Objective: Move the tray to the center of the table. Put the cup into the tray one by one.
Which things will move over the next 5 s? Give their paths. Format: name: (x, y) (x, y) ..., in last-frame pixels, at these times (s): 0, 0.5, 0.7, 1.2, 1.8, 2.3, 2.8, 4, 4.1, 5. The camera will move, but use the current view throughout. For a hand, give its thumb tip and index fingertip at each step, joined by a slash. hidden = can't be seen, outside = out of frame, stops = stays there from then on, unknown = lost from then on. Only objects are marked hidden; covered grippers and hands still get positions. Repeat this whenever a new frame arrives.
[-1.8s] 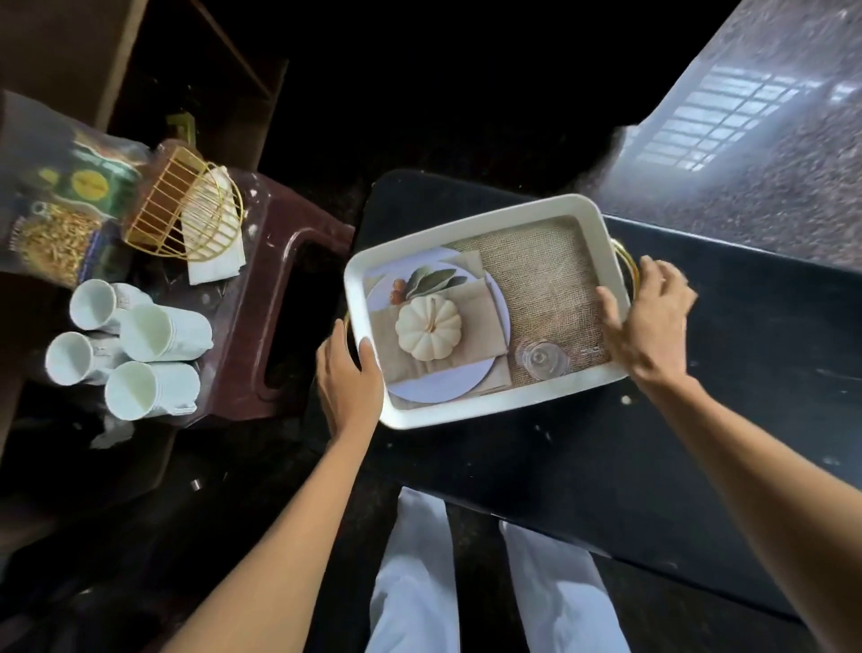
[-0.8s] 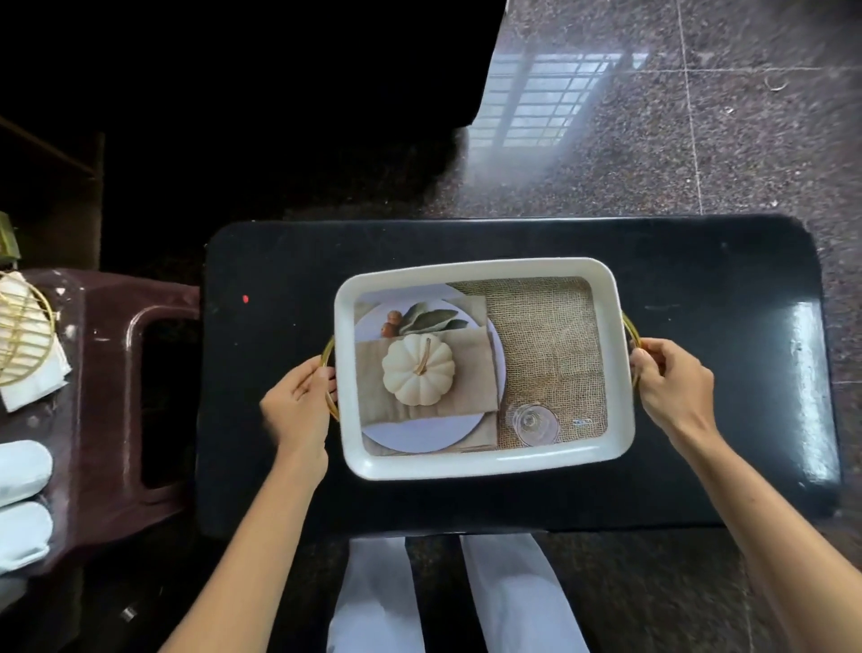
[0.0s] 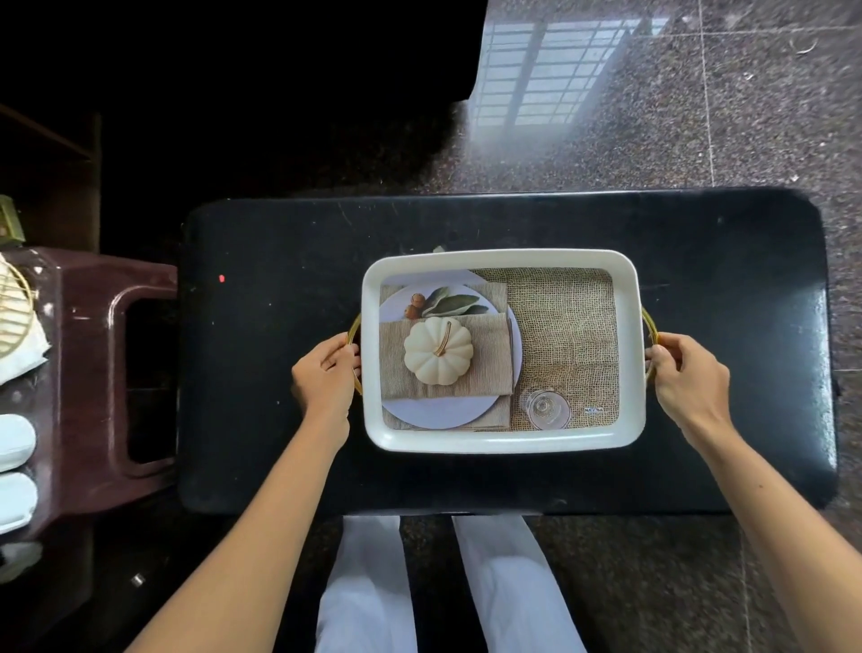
white printed tray with gold handles: (502, 351) (523, 347) stops
tall white mug: (13, 502) (13, 502) (13, 502) (13, 502) (13, 502) outside (225, 469) (408, 415) stops
left hand: (346, 350)/(341, 334) (324, 363)/(320, 346) (285, 386)/(277, 365) outside outside outside (163, 478)/(162, 457) (368, 414)/(378, 402) (368, 416)/(384, 407) outside
right hand: (660, 346)/(653, 341) (650, 343)/(667, 321) (572, 343)/(588, 311) (221, 392)/(220, 364) (1, 547)/outside (0, 541)/outside (244, 491)/(241, 481) (441, 425)/(439, 419) (441, 426)/(438, 416) (29, 465)/(18, 443)

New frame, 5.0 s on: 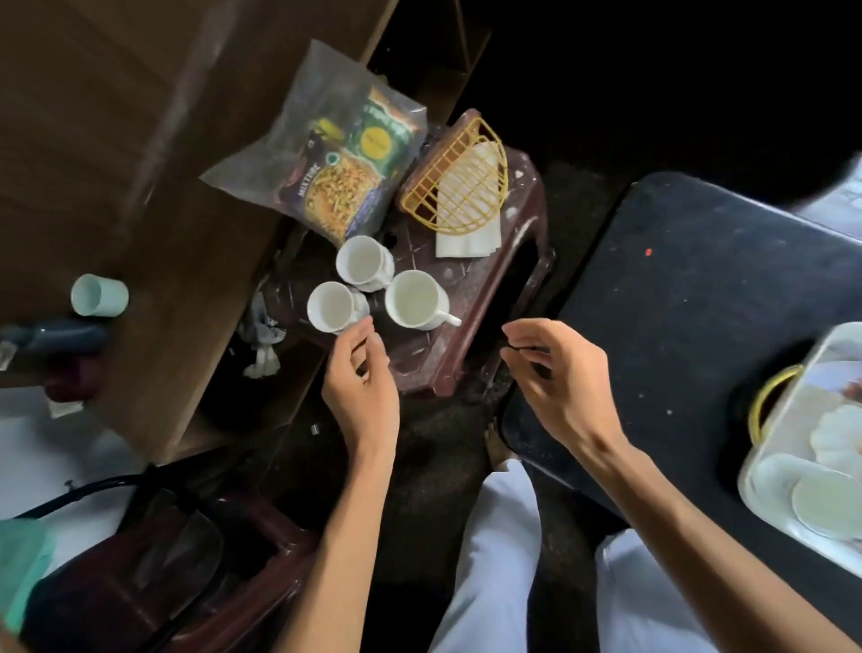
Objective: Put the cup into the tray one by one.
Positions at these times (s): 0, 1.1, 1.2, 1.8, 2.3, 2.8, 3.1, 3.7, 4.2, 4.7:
tall white mug: (418, 300) (506, 332) (547, 345) outside outside (846, 436) (840, 440) stops
left hand: (371, 337)/(371, 320) (458, 321)/(471, 306) (502, 329)/(518, 316) (827, 401)/(826, 386) (842, 415)/(846, 406) (821, 422)/(826, 412) (818, 424)/(821, 414) (746, 399)/(742, 379) (386, 372)/(405, 355) (293, 308)/(298, 292)
right hand: (507, 354)/(506, 331) (550, 361)/(544, 350) (596, 378)/(593, 363) outside outside outside outside outside (601, 398)/(599, 371) (379, 339)/(383, 317)

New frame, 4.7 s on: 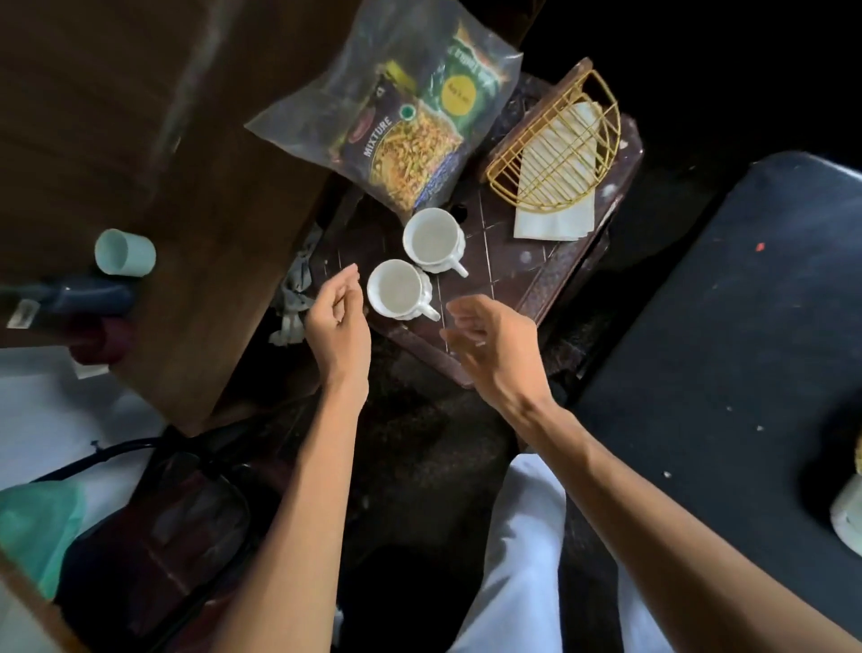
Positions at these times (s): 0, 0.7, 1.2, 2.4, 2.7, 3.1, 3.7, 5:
small white scalloped cup: (399, 289) (406, 303) (590, 377) outside outside outside stops
left hand: (350, 287)/(354, 268) (371, 294)/(385, 276) (557, 372)/(579, 358) outside outside outside outside (390, 242)/(399, 227)
right hand: (449, 330)/(453, 304) (439, 330)/(441, 316) (659, 415)/(660, 396) outside outside outside outside (453, 284)/(469, 264)

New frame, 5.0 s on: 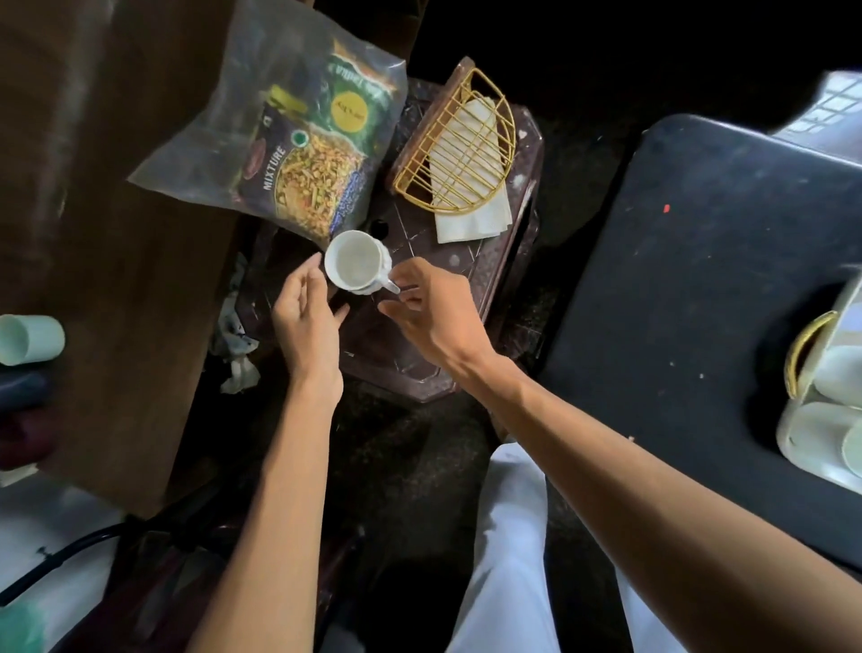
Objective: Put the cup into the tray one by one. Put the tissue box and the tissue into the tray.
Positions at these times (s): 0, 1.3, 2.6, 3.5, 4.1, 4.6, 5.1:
small white scalloped cup: (357, 263) outside outside hidden hidden hidden hidden
gold wire tissue holder with wooden base: (454, 141) (454, 141) (454, 141) (454, 141) (454, 148) (440, 151) (521, 207)
left hand: (311, 274)/(319, 256) outside outside (498, 291)/(518, 270) (446, 181)/(421, 114) (476, 203)/(441, 92) (552, 232)/(499, 150)
right hand: (386, 303)/(399, 279) outside outside (770, 241)/(752, 221) (491, 164)/(505, 156) (479, 163)/(480, 158) (665, 150)/(625, 153)

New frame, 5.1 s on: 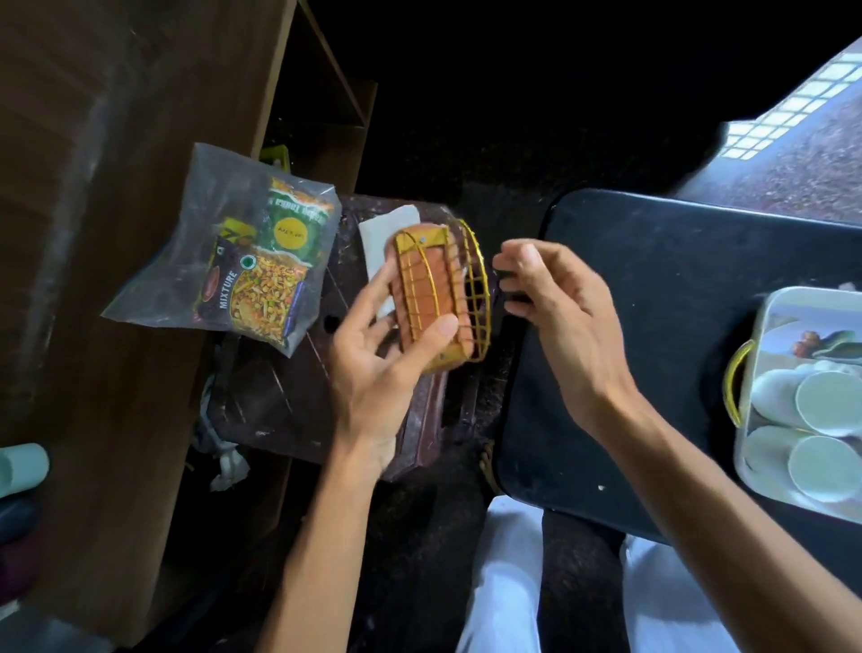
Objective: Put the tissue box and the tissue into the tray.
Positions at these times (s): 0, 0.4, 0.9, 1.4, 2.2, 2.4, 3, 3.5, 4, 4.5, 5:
gold wire tissue holder with wooden base: (439, 296) (644, 376) outside outside outside stops
folded white tissues: (385, 245) (385, 245) (385, 245) (385, 245) (385, 245) (385, 245) (385, 245) (398, 267) (398, 274) (496, 306) (855, 418)
left hand: (451, 325)/(400, 262) (669, 397)/(633, 337) outside outside outside outside (404, 327)/(413, 312) (360, 279)/(354, 276) (381, 280)/(386, 286) (455, 285)/(451, 275) (813, 358)/(811, 330)
right hand: (526, 250)/(500, 253) (756, 356)/(699, 332) outside outside outside outside (566, 295)/(550, 288) (423, 285)/(432, 280) (424, 289)/(429, 276) (538, 319)/(532, 311) outside

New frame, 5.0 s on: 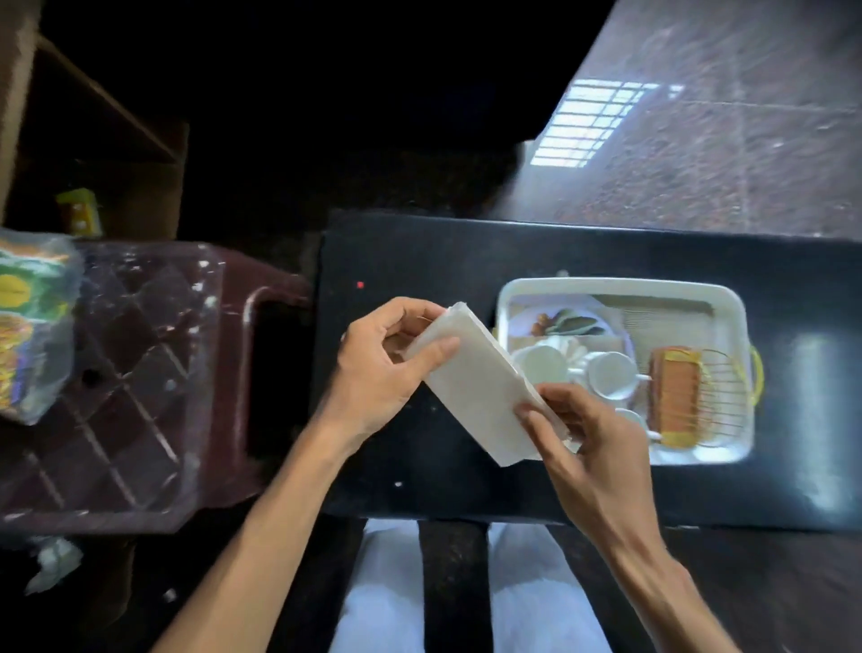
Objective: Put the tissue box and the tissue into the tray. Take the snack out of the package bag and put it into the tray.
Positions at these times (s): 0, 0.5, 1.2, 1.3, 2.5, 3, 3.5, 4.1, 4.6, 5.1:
folded white tissues: (485, 385) (735, 373) (772, 383) (769, 381) (698, 393) stops
clear zip bag of snack packets: (32, 320) (32, 320) (32, 320) (32, 320) (32, 320) (32, 320) (32, 320) outside (231, 554) outside
left hand: (452, 342)/(448, 319) (735, 322)/(723, 312) (770, 321)/(769, 317) (771, 319)/(771, 314) (670, 328)/(676, 310) (342, 423)/(352, 399) outside outside unknown
right hand: (519, 411)/(520, 397) (791, 419)/(790, 403) (824, 431)/(833, 419) (817, 430)/(826, 418) (759, 415)/(777, 394) (477, 391)/(483, 342) (173, 401)/(180, 354) (119, 422)/(123, 383) outside/(22, 543) outside

